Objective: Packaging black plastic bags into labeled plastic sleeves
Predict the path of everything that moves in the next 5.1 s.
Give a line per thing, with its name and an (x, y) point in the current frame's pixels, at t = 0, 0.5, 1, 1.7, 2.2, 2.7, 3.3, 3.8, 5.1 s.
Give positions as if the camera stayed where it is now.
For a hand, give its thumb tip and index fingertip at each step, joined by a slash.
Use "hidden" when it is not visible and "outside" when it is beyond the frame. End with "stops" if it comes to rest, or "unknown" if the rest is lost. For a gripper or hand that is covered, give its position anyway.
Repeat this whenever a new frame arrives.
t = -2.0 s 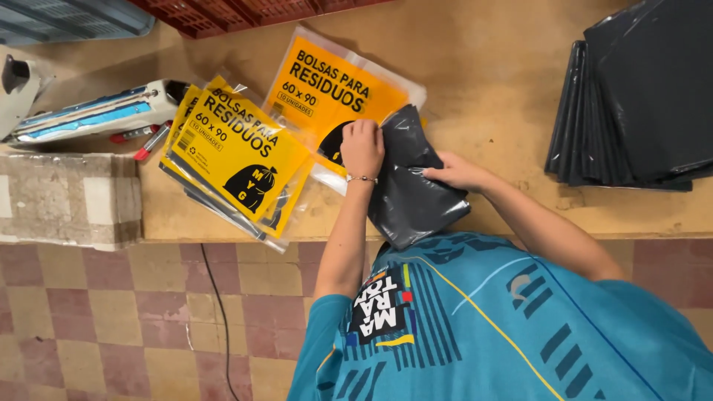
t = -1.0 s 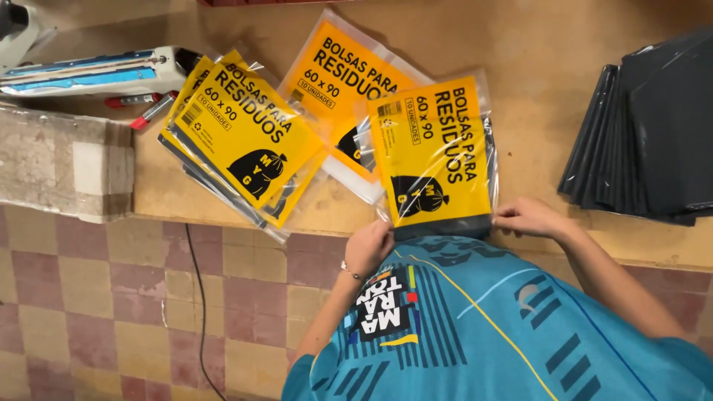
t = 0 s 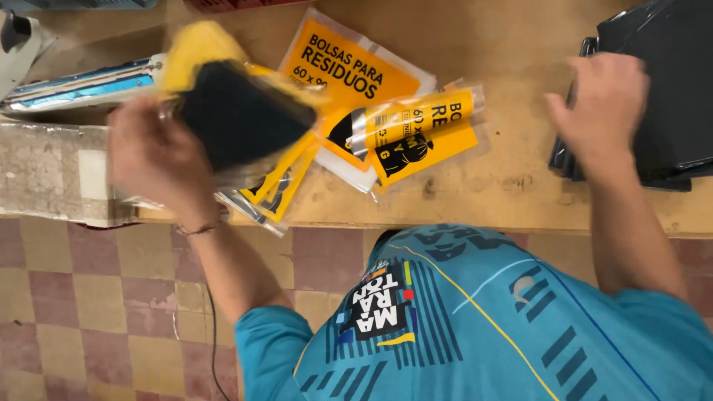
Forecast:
yellow labeled plastic sleeve: (232, 100) (230, 134) stops
folded black bag bundle: hidden (683, 92) (690, 86) (468, 143) (468, 149) (503, 149) (510, 154) (497, 156) (446, 196)
yellow labeled plastic sleeve: (423, 134) (423, 134) (432, 116) (363, 54) (394, 73) (390, 62) (393, 67) (394, 63) (432, 136)
left hand: (150, 103)/(158, 97) (305, 158)/(287, 147) (393, 121)/(379, 116) (384, 121)/(371, 97) (391, 120)/(393, 125) (394, 108)/(394, 114) (410, 115)/(409, 121) (421, 109)/(414, 112) (395, 213)/(392, 212)
right hand: (549, 97)/(572, 64) (646, 115)/(671, 90) (659, 119)/(665, 104) (491, 135)/(508, 120) (495, 155)/(521, 149) (542, 155)/(538, 147) (551, 168)/(554, 147) (530, 162)/(532, 156) (497, 192)/(504, 201)

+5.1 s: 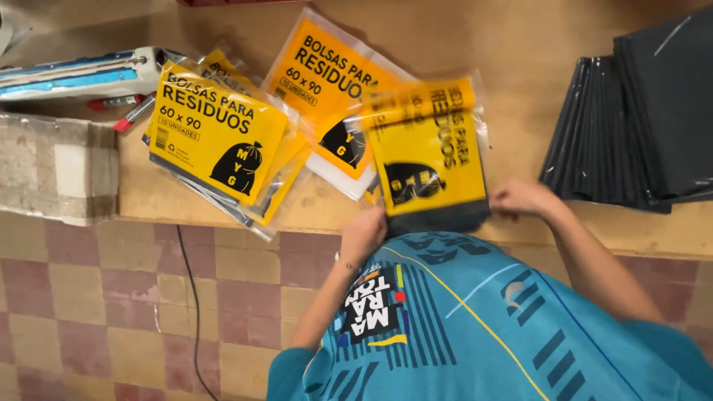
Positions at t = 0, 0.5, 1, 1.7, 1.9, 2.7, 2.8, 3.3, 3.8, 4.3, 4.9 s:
folded black bag bundle: (437, 206) (378, 187) (257, 148) hidden hidden hidden hidden hidden hidden hidden hidden
yellow labeled plastic sleeve: (426, 147) (422, 129) (255, 121) (225, 124) stops
folded black bag bundle: hidden hidden hidden outside (712, 103) (479, 159) (479, 159) (477, 164) (479, 171) (490, 167) (467, 163)
yellow labeled plastic sleeve: hidden (394, 140) (394, 140) (422, 112) (404, 93) (391, 76) (391, 75) (387, 72) stops
left hand: (385, 221)/(382, 220) (418, 207)/(371, 156) (182, 122)/(186, 121) (395, 150)/(411, 130) (406, 149)/(387, 93) (400, 150)/(396, 132) (401, 148)/(397, 131) (409, 137)/(404, 121) (415, 137)/(414, 116) (413, 120)/(412, 122) (419, 121)/(413, 114)
right hand: (487, 204)/(493, 213) (456, 139)/(453, 148) (506, 111)/(504, 99) (662, 137)/(666, 123) (668, 127)/(668, 121) (504, 166)/(529, 135) (504, 166)/(537, 130) (503, 173)/(537, 158) (506, 174)/(518, 175) (527, 174)/(529, 171) (498, 170)/(499, 167)

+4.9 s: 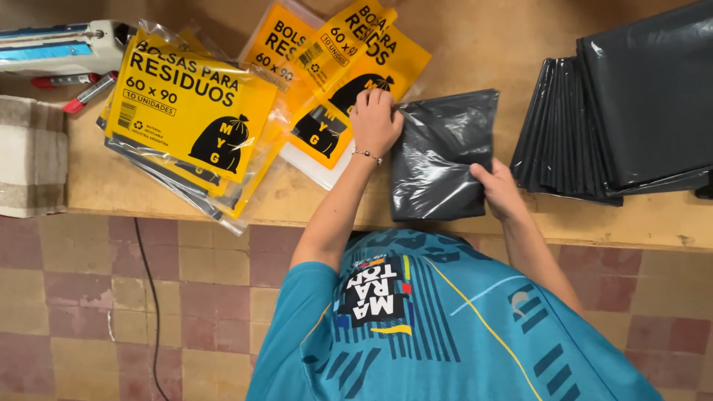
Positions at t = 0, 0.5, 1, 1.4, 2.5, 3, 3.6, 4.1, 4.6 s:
folded black bag bundle: (442, 156) (407, 168) (409, 172) (416, 202) hidden hidden hidden hidden hidden
yellow labeled plastic sleeve: (362, 60) (373, 67) (383, 85) (405, 141) (137, 129) (166, 113) (141, 107) (135, 135) (168, 186)
stack of filled yellow packs: (197, 134) (197, 134) (197, 134) (197, 134) (197, 134) (219, 135) (207, 134) (199, 147) (213, 196)
left hand: (396, 113)/(390, 106) (377, 136)/(373, 125) (352, 165)/(345, 160) (380, 216)/(376, 209) (222, 174)/(210, 170) (168, 88)/(145, 79) (149, 149)/(126, 163) (165, 170)/(172, 178) (208, 230)/(212, 224)
right hand: (471, 163)/(472, 160) (441, 118)/(450, 113) (446, 141)/(454, 144) (466, 190)/(466, 199) (273, 107)/(276, 115) (259, 125)/(264, 110) (210, 92)/(233, 56) (164, 109)/(198, 100) (176, 170)/(185, 150)

